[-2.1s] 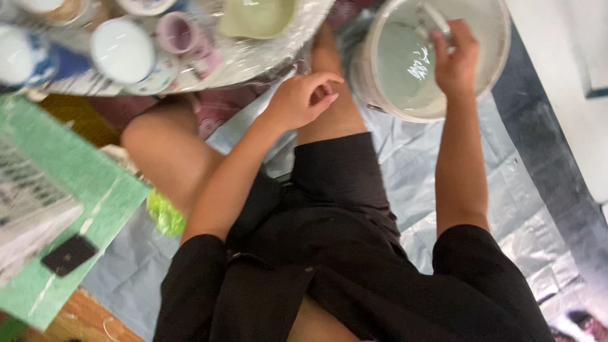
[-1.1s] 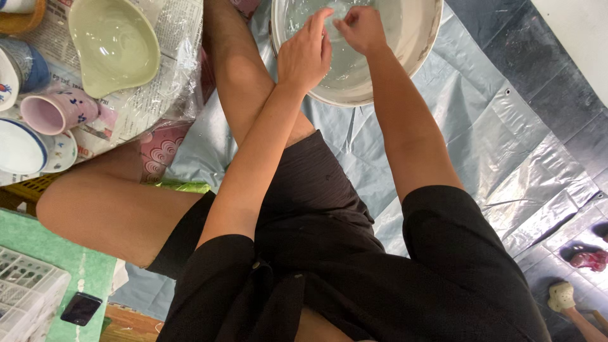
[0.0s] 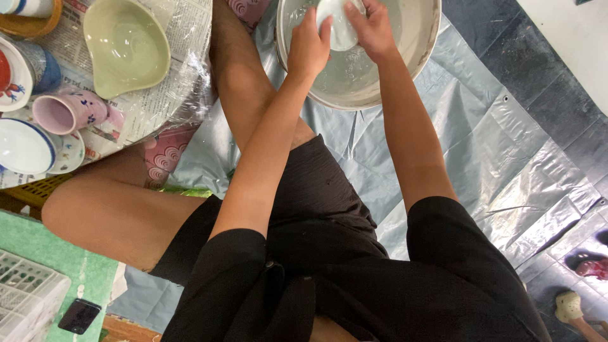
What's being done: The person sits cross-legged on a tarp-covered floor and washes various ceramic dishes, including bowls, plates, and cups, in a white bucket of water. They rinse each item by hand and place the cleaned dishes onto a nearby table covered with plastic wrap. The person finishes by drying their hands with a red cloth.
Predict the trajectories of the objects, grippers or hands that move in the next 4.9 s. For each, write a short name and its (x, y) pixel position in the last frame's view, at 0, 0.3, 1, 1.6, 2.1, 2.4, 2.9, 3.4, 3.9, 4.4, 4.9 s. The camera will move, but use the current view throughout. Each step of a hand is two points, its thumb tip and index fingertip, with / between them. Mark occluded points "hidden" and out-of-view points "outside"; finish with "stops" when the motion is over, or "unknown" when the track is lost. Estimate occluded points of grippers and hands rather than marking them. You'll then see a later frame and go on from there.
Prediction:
small white saucer: (339, 23) (345, 25) (342, 32) (340, 38) (338, 23) (342, 28) (349, 13) (346, 16) (343, 19) (347, 25) (351, 14)
left hand: (329, 20)/(318, 8) (341, 29)/(328, 4) (326, 44)/(326, 12) (321, 42)/(317, 18) (329, 25)/(320, 4) (342, 29)/outside (330, 42)/(323, 2) (325, 38)/(327, 10) (331, 25)/(317, 10) (344, 23)/outside (339, 35)/outside

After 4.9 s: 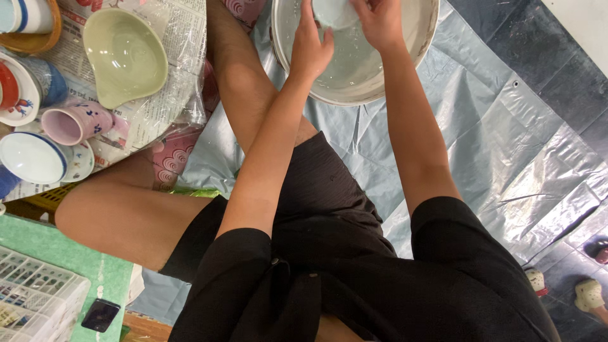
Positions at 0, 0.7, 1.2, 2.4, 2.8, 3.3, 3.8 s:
small white saucer: (335, 9) (356, 13) (331, 31) (136, 51) (109, 65) (80, 80) (80, 80)
green spouted bowl: (125, 55) (125, 55) (125, 55) (148, 128) (133, 129) (133, 122) (332, 21)
left hand: (326, 31)/outside (296, 62)/(294, 40) (131, 72)/(162, 67) (152, 156)/(183, 154) (140, 156)/(173, 156) (140, 148)/(173, 146) (303, 88)/(302, 83)
right hand: outside (372, 16)/outside (353, 12)/outside (152, 27)/(139, 8) (118, 49)/(107, 29) (152, 38)/(144, 39) (345, 23)/(344, 20)

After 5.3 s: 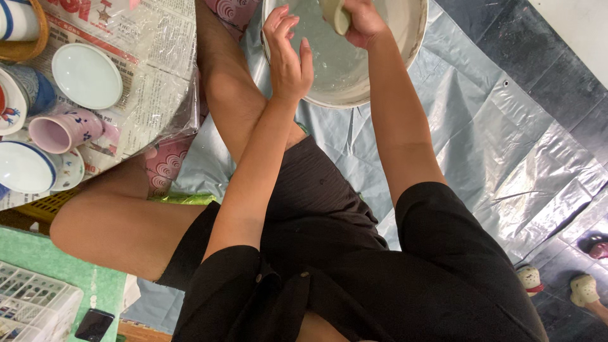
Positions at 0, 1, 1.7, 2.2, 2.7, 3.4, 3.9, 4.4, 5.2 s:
green spouted bowl: (335, 13) (332, 22) (324, 31) (324, 31) (322, 27) (363, 19) (350, 22) (337, 19) (340, 46)
left hand: (303, 43)/(294, 18) (305, 44)/(301, 18) (306, 43)/(302, 19) (306, 44)/(301, 19) (306, 44)/(301, 21) (301, 48)/(295, 23) (273, 70)/(263, 51) (265, 70)/(250, 52) (270, 74)/(256, 57)
right hand: outside (349, 18)/(348, 11) (340, 27)/(340, 13) (335, 22)/(341, 15) (340, 25)/(337, 9) (383, 27)/outside (371, 32)/(370, 5) (360, 39)/(353, 9) (369, 37)/(370, 8)

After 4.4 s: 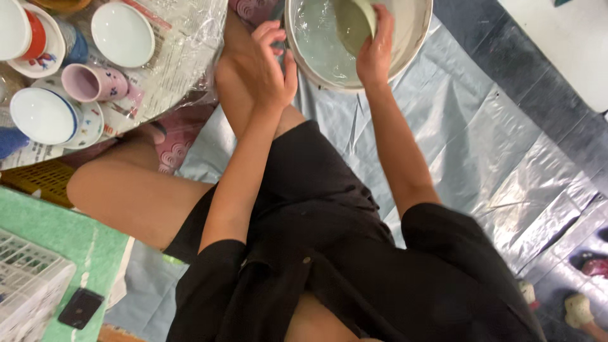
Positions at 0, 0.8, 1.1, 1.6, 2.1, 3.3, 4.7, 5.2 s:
small white saucer: (123, 34) (123, 34) (123, 34) (112, 61) (111, 52) (115, 57) (96, 65) (96, 65)
green spouted bowl: (354, 25) (353, 50) (369, 27) (332, 20) (206, 40) (142, 53) (91, 63) (91, 63)
left hand: (289, 57)/(280, 37) (292, 62)/(284, 43) (291, 59)/(287, 42) (156, 76)/(135, 62) (144, 69)/(133, 56) (155, 80)/(151, 73) (170, 88)/(164, 77) (173, 86)/(157, 64)
right hand: (372, 46)/(368, 17) (379, 46)/(383, 19) (378, 45)/(384, 18) (356, 23)/(349, 19) (230, 22)/(236, 23) (173, 45)/(170, 33) (118, 13)/outside unknown

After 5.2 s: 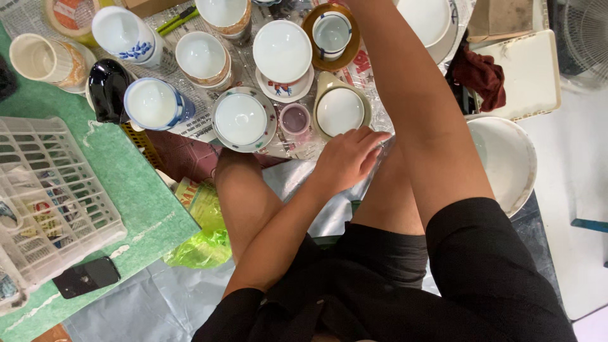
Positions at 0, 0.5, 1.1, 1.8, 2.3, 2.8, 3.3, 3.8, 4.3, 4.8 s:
blue and white floral teacup: hidden hidden (429, 160) (461, 132) (472, 141) (450, 131) (414, 146) (462, 142) (470, 163) (464, 168)
left hand: (377, 152)/(387, 135) (383, 155)/(393, 142) (388, 176)/(411, 167) (382, 173)/(406, 162) (381, 172)/(405, 160) (381, 173)/(405, 158) (382, 175)/(407, 163) (381, 174)/(404, 160) (382, 174)/(405, 160) (388, 175)/(413, 164)

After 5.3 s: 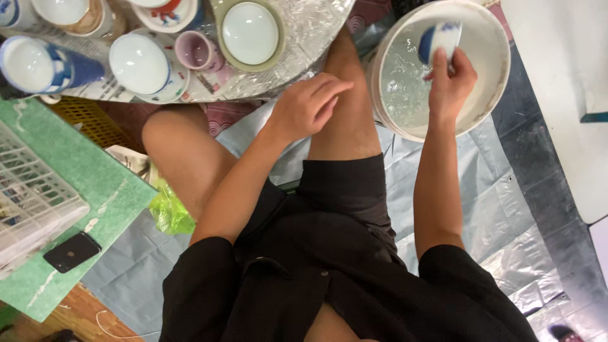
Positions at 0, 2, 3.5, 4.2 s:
blue and white floral teacup: (440, 44) (249, 28) stops
white cup with tan pattern: hidden hidden (417, 78) (442, 73)
left hand: (335, 98)/(348, 86) (321, 111)/(326, 103) (422, 75)/(435, 55) (436, 70)/(434, 53)

